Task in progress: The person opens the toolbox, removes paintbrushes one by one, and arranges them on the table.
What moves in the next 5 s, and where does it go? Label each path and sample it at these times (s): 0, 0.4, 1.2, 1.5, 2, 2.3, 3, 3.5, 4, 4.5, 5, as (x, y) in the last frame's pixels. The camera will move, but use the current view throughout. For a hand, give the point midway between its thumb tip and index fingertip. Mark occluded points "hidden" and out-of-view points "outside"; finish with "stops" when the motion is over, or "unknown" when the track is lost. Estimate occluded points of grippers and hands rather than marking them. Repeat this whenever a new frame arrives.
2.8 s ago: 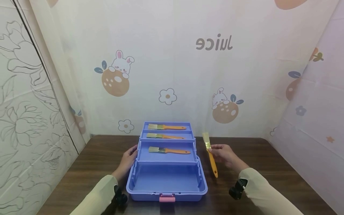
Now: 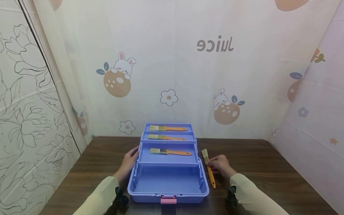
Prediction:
right hand: (214, 165) (215, 165) (216, 165) (216, 165) (218, 164) (219, 160) (216, 148) (211, 139) (203, 136) (193, 136) (183, 139)

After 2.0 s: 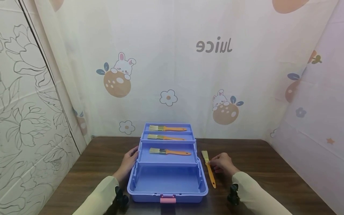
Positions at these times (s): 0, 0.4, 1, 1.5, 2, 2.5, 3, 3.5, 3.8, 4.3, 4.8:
right hand: (217, 164) (218, 160) (215, 148) (210, 139) (202, 136) (192, 136) (183, 139) (175, 145) (174, 147) (172, 153) (172, 153)

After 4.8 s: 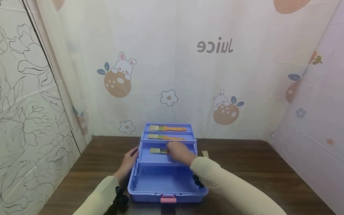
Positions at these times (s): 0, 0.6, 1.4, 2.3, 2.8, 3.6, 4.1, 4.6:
orange-handled paintbrush: (170, 152) (170, 153) (170, 154) (172, 152) (176, 148) (190, 142) (200, 142) (207, 140)
right hand: (172, 153) (172, 154) (172, 152) (176, 153) (181, 149) (193, 139) (204, 138) (211, 136)

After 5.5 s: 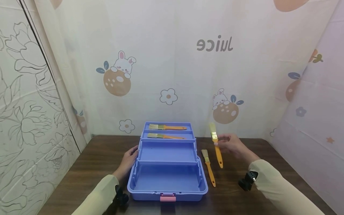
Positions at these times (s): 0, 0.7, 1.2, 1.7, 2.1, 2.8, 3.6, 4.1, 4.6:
orange-handled paintbrush: (217, 146) (222, 155) (221, 161) (221, 165) (221, 167) stops
right hand: (222, 141) (226, 151) (225, 157) (226, 162) (227, 165) stops

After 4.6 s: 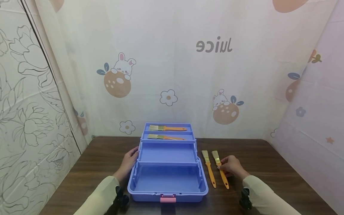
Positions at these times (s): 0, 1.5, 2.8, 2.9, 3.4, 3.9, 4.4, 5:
right hand: (227, 167) (228, 165) (212, 139) (211, 138) (199, 132) (188, 131) (177, 132) (169, 136)

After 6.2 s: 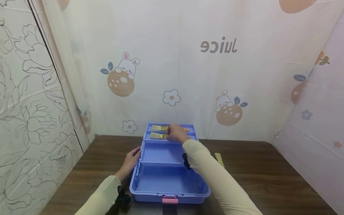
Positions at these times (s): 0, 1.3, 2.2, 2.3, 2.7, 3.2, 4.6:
slim orange-handled paintbrush: (169, 137) (171, 133) (175, 133) (176, 133) (180, 134) (188, 135) (203, 138)
right hand: (172, 138) (174, 134) (178, 134) (178, 135) (183, 135) (189, 132) (207, 134)

